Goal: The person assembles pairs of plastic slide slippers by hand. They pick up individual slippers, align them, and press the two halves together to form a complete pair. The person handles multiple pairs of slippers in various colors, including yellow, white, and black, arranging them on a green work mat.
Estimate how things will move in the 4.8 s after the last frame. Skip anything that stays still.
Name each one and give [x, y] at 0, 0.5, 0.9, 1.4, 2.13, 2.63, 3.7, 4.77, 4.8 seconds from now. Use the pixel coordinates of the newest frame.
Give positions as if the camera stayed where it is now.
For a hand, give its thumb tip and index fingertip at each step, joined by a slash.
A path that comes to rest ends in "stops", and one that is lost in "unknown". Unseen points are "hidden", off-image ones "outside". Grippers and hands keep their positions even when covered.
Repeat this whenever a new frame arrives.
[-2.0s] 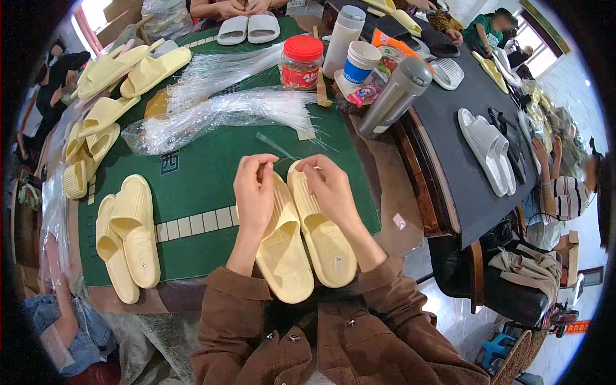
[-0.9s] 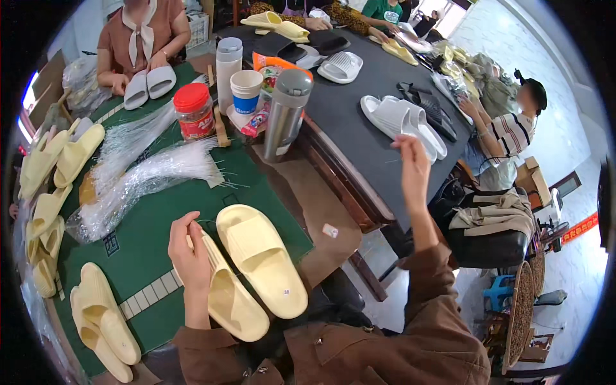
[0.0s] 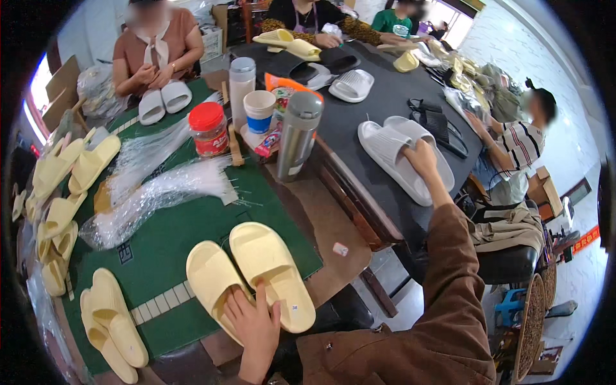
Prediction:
pair of yellow slippers: [250, 281] [219, 294] [161, 309] [110, 328] [95, 349] stops
pair of light grey slippers: [405, 156] [352, 238] [283, 263] [244, 285] [234, 300] [237, 282] [240, 288] stops
left hand: [275, 305]/[258, 284] [239, 304]/[222, 286] [174, 310]/[160, 296] [113, 330]/[103, 317] [163, 287]/[161, 276] [187, 260]/[183, 250] [191, 248]/[182, 245] [190, 233]/[191, 233] [189, 235]/[190, 235]
right hand: [405, 149]/[415, 148] [360, 240]/[356, 223] [288, 255]/[296, 249] [237, 279]/[248, 265] [264, 290]/[249, 286] [223, 332]/[207, 323] [245, 288]/[237, 281] [211, 232]/[211, 225] [210, 233]/[209, 226]

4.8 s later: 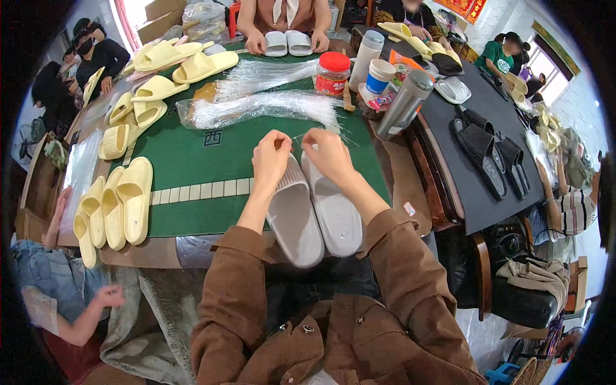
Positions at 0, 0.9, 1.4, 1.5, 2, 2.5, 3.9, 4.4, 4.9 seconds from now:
left hand: [287, 140]/[287, 142] [289, 146]/[287, 146] [287, 147]/[290, 142] [286, 148]/[289, 144] [288, 145]/[287, 145] [288, 144]/[288, 143] [288, 146]/[288, 146] [287, 154]/[290, 154] [294, 146]/[292, 145]

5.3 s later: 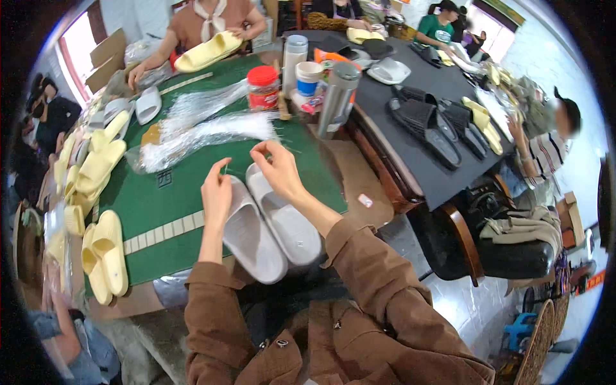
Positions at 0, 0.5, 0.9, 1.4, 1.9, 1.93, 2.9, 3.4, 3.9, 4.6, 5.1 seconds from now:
pair of light grey slippers: [269, 221] [267, 217] [267, 217] [248, 214] [172, 225] [166, 227] [135, 240] stops
pair of black slippers: [424, 123] [422, 119] [419, 118] [417, 117] [420, 122] [420, 124] [269, 233] [272, 236] [276, 235] [275, 241] [276, 244]
left hand: [225, 177]/[227, 161] [260, 209]/[252, 179] [288, 250]/[276, 223] [253, 229]/[246, 207] [173, 239]/[171, 218] [168, 240]/[165, 220] [208, 230]/[200, 213] [250, 215]/[241, 196] [254, 187]/[248, 186] [241, 174]/[241, 174] [247, 176]/[245, 180]
right hand: [255, 154]/[256, 152] [446, 126]/[451, 121] [430, 122]/[436, 114] [434, 118]/[437, 112] [429, 115]/[431, 114] [429, 117]/[433, 116] [261, 231]/[273, 215] [262, 178]/[273, 177] [271, 174]/[281, 172] [254, 173]/[257, 171] [253, 176]/[255, 174]

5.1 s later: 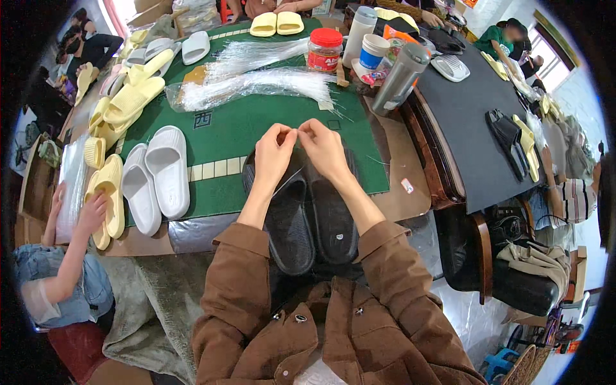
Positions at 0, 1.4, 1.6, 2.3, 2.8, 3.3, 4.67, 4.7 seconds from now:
pair of black slippers: [308, 208] [306, 211] [305, 210] [306, 203] [314, 198] [304, 198] [141, 186] [140, 187]
pair of black slippers: [507, 143] [507, 143] [507, 143] [507, 143] [484, 140] [461, 174] [304, 177] [304, 177]
thin clear plastic tie: hidden hidden hidden [461, 162] hidden hidden [310, 216] [304, 205]
left hand: [293, 131]/[290, 135] [280, 129]/[282, 129] [285, 135]/[285, 134] [283, 133]/[282, 137] [322, 174]/[323, 154] [325, 227]/[323, 201] [146, 184]/[140, 169] [151, 181]/[145, 165]
right hand: [300, 132]/[302, 131] [309, 130]/[306, 131] [302, 133]/[300, 134] [487, 137]/[488, 134] [499, 143]/[500, 136] [473, 162]/[480, 163] [326, 175]/[323, 164] [334, 176]/[327, 164]

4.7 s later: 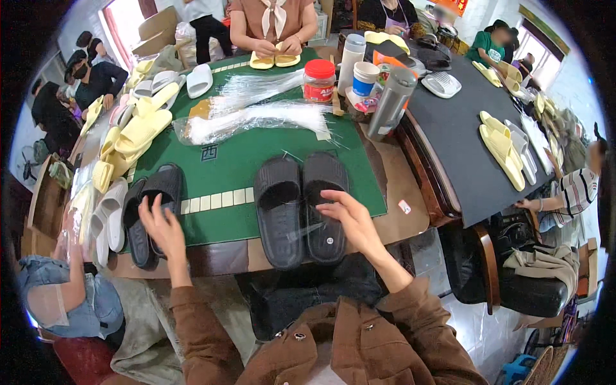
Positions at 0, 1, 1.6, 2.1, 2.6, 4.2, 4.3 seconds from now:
thin clear plastic tie: [306, 231] [257, 205] [285, 282] [293, 259] [307, 197] [296, 162] [297, 162]
left hand: [162, 210]/[157, 195] [278, 217]/[285, 216] [275, 245]/[280, 239] [281, 217]/[283, 213] [312, 206]/[289, 186] [316, 205]/[299, 193] [315, 206]/[299, 192]
right hand: [332, 203]/[325, 192] [314, 242]/[304, 220] [315, 269]/[312, 265] [316, 244]/[314, 240] [324, 205]/[321, 198] [290, 159]/[303, 159] [292, 158]/[303, 157]

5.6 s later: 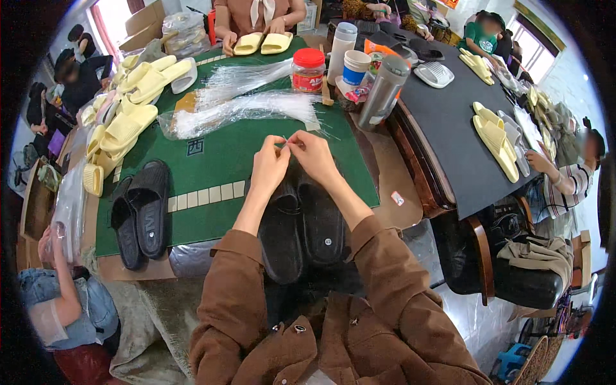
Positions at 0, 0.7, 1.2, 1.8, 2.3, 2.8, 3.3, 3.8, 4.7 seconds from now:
left hand: [285, 145]/[281, 141] [286, 151]/[286, 153] [284, 149]/[284, 152] [281, 155]/[280, 155] [283, 157]/[284, 157] [283, 152]/[285, 152] [291, 214]/[292, 200] [299, 228]/[283, 203] [316, 225]/[301, 200]
right hand: [289, 144]/[292, 141] [291, 140]/[290, 139] [295, 134]/[291, 134] [301, 126]/[290, 128] [385, 84]/[371, 73] [341, 165]/[339, 150] [316, 187]/[316, 168] [340, 190]/[338, 176] [468, 197]/[464, 187]

